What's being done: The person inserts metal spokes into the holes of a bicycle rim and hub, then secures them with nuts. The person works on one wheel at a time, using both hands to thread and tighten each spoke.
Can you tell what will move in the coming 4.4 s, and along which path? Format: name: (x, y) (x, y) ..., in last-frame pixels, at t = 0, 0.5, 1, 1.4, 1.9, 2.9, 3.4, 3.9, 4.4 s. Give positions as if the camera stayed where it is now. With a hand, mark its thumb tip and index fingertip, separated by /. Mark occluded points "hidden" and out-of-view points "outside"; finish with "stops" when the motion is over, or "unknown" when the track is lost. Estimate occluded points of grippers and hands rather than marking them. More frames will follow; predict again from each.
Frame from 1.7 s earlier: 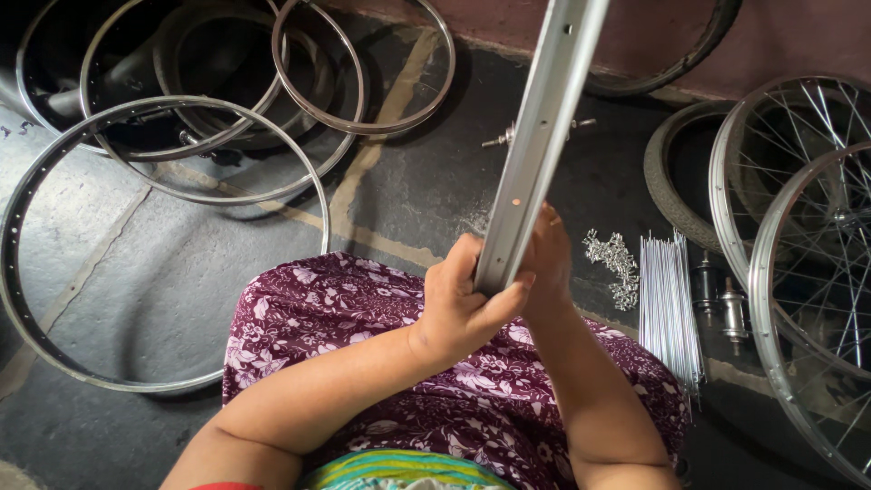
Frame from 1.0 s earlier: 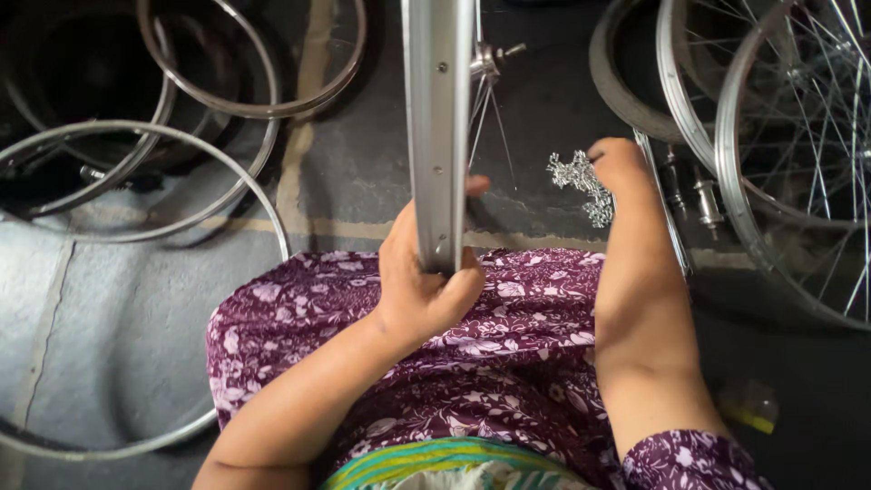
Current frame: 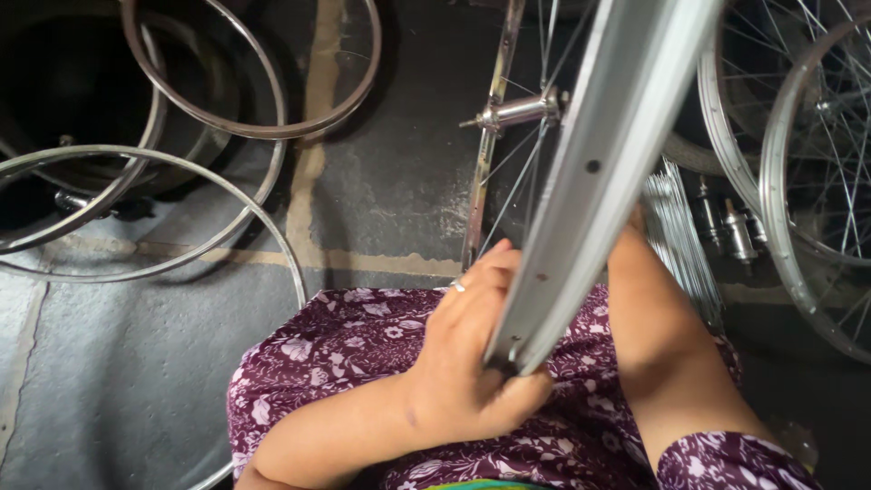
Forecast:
partly laced silver bicycle wheel with hub: (578, 150) (565, 164) (528, 188) (515, 183) (515, 183) (517, 179) (523, 181) (523, 181) (531, 179)
left hand: (538, 363)/(529, 319) (543, 374)/(534, 325) (546, 374)/(527, 329) (543, 373)/(521, 327) (538, 372)/(517, 326) (533, 365)/(518, 334) (539, 374)/(519, 338) (538, 382)/(519, 338) (537, 378)/(518, 331)
right hand: (574, 163)/(576, 159) (632, 261)/(635, 247) (528, 384)/(506, 384) (529, 389)/(499, 384) (536, 403)/(509, 372) (533, 410)/(504, 384) (521, 403)/(509, 390) (493, 387)/(511, 393) (490, 400)/(518, 382)

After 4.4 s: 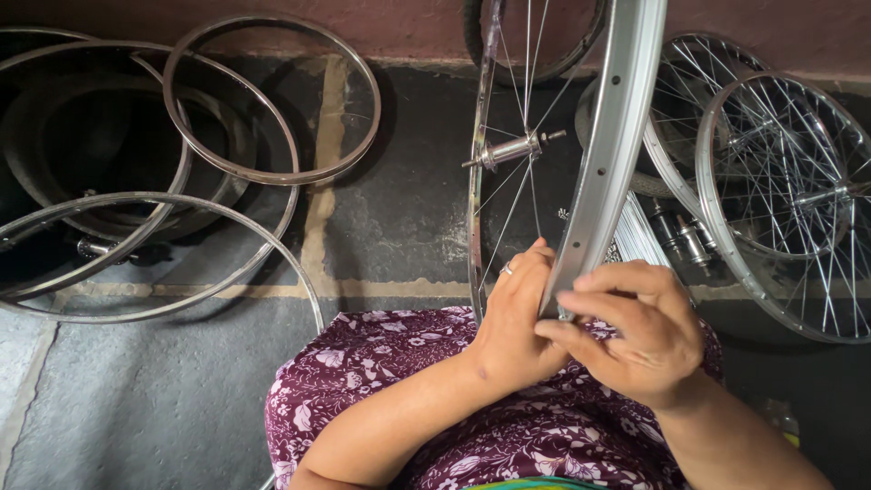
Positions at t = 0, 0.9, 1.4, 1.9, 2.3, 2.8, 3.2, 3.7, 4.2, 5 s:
partly laced silver bicycle wheel with hub: (565, 157) (565, 158) (560, 156) (491, 128) (512, 132) (502, 128) (518, 136) (595, 119) (576, 108) (543, 138)
small metal spoke nut: (563, 313) (556, 311) (555, 315) (454, 253) (481, 262) hidden hidden hidden hidden hidden
left hand: (580, 313)/(564, 273) (585, 316)/(567, 274) (568, 323)/(559, 264) (474, 272)/(493, 221) (507, 263)/(505, 212) (542, 288)/(540, 249) (552, 267)/(537, 173) (567, 258)/(559, 209) (536, 267)/(531, 220) (514, 277)/(487, 267)
right hand: (550, 327)/(575, 299) (555, 325)/(566, 308) (549, 337)/(577, 310) (511, 168)/(522, 172) (523, 165)/(531, 174) (518, 188)/(508, 191) (540, 220)/(528, 224) (559, 198)/(548, 203) (564, 173)/(555, 175) (530, 194)/(522, 196)

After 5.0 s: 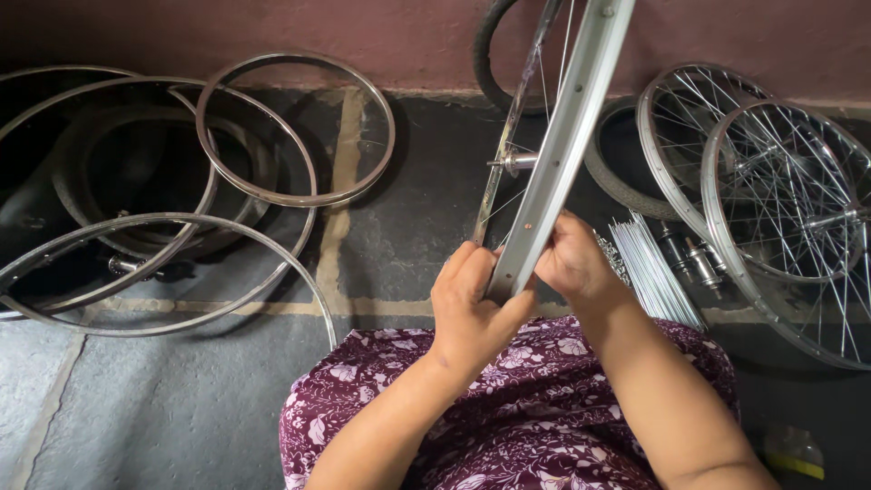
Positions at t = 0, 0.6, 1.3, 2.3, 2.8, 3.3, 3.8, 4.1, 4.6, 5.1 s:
partly laced silver bicycle wheel with hub: (551, 157) (550, 159) (561, 163) (468, 165) (473, 165) (513, 175) (534, 169) (541, 175) stops
small metal spoke nut: hidden hidden hidden hidden hidden hidden (600, 216) (539, 321) stops
left hand: (524, 287)/(499, 277) (531, 290)/(508, 275) (532, 296)/(531, 276) (507, 301)/(502, 281) (509, 303)/(508, 285) (527, 325)/(530, 296) (533, 321)/(540, 269) (553, 321)/(553, 282) (567, 321)/(562, 286) (557, 325)/(557, 288)
right hand: (539, 211)/(532, 213) (534, 212)/(524, 208) (534, 216)/(524, 214) (556, 223)/(551, 221) (581, 257)/(575, 252) (590, 251)/(592, 254) (605, 222)/(605, 210) (547, 324)/(552, 320) (549, 322)/(555, 316) (534, 337)/(564, 298)

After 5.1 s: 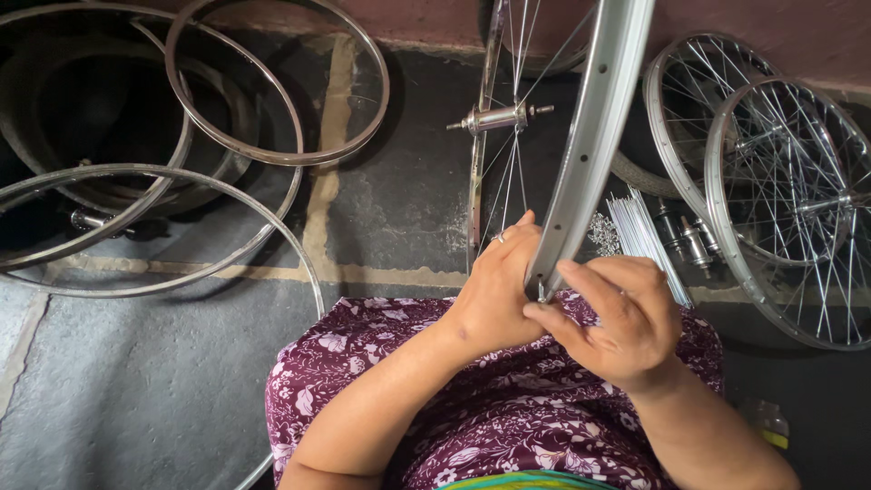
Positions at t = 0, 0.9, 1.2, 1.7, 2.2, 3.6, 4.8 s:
partly laced silver bicycle wheel with hub: (555, 139) (556, 135) (555, 132) (553, 118) (552, 83) (556, 134) (528, 113)
left hand: (555, 295)/(558, 257) (558, 293)/(555, 260) (555, 290)/(555, 264) (558, 286)/(556, 258) (550, 278)/(559, 248) (555, 298)/(560, 261) (520, 140)/(519, 110)
right hand: (532, 306)/(568, 268) (530, 303)/(547, 288) (541, 308)/(537, 291) (533, 293)/(548, 278) (545, 303)/(540, 282) (534, 316)/(533, 302) (586, 322)/(557, 246)

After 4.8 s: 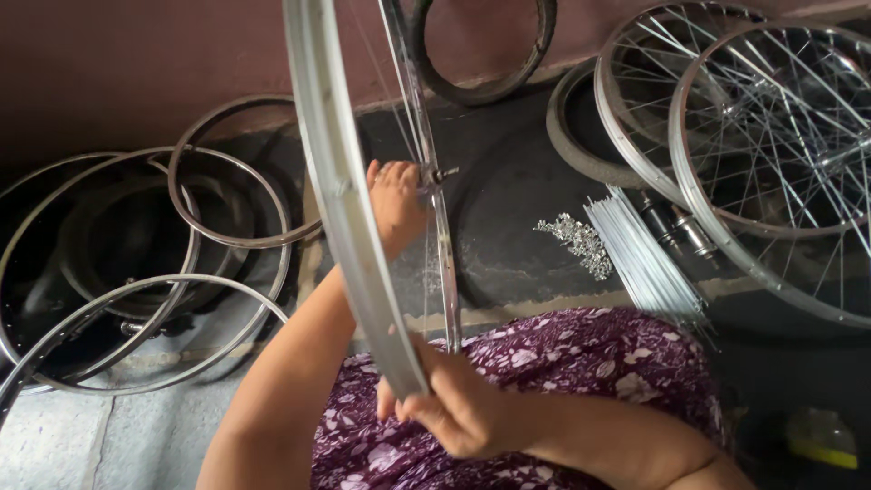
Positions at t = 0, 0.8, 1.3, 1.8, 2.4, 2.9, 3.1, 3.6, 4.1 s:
partly laced silver bicycle wheel with hub: (388, 184) (367, 177) (381, 180) (384, 181) (335, 187) (353, 202) (366, 203) (368, 183) (361, 179)
left hand: (432, 191)/(423, 164) (416, 185)/(410, 166) (414, 207)/(407, 195) (388, 181)/(387, 168) (372, 191)/(370, 187) (400, 201)/(399, 204) (409, 214)/(412, 211) (385, 166)/(390, 161) (390, 159)/(395, 158)
right hand: (415, 398)/(384, 325) (442, 315)/(435, 313) (421, 417)/(359, 317) (441, 435)/(447, 439) (430, 344)/(430, 339) (453, 229)/(453, 194) (413, 381)/(355, 246) (440, 425)/(402, 421) (427, 339)/(428, 338)

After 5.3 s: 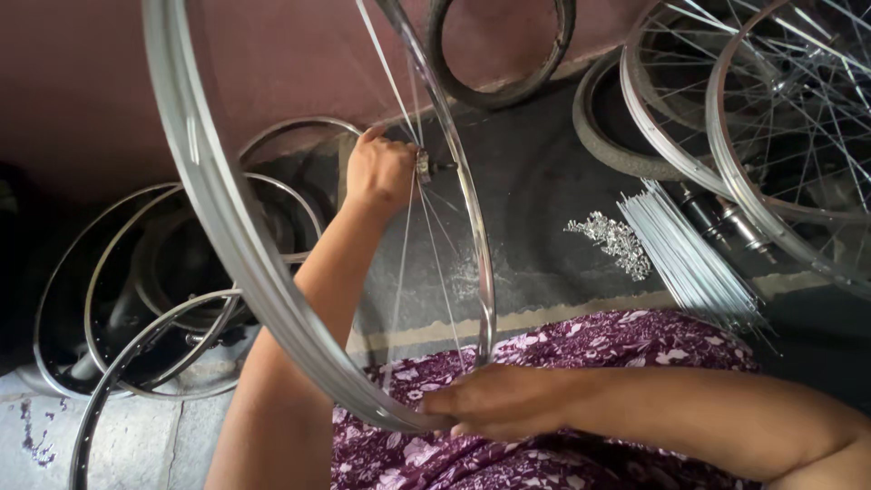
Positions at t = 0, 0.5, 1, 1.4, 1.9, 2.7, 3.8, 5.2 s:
partly laced silver bicycle wheel with hub: (354, 184) (316, 175) (377, 205) (421, 226) (387, 220) (357, 214) (355, 238) (386, 302)
left hand: (402, 172)/(409, 165) (401, 170)/(395, 159) (448, 214)/(444, 195) (453, 214)/(455, 206) (446, 220)/(448, 205) (426, 220)/(429, 201) (438, 223)/(437, 206) (448, 218)/(445, 217)
right hand: (468, 427)/(460, 423) (470, 298)/(468, 294) (506, 240)/(497, 226) (476, 243)/(482, 225) (434, 340)/(466, 260) (449, 314)/(445, 245) (697, 273)/(714, 258) (511, 284)/(513, 285)

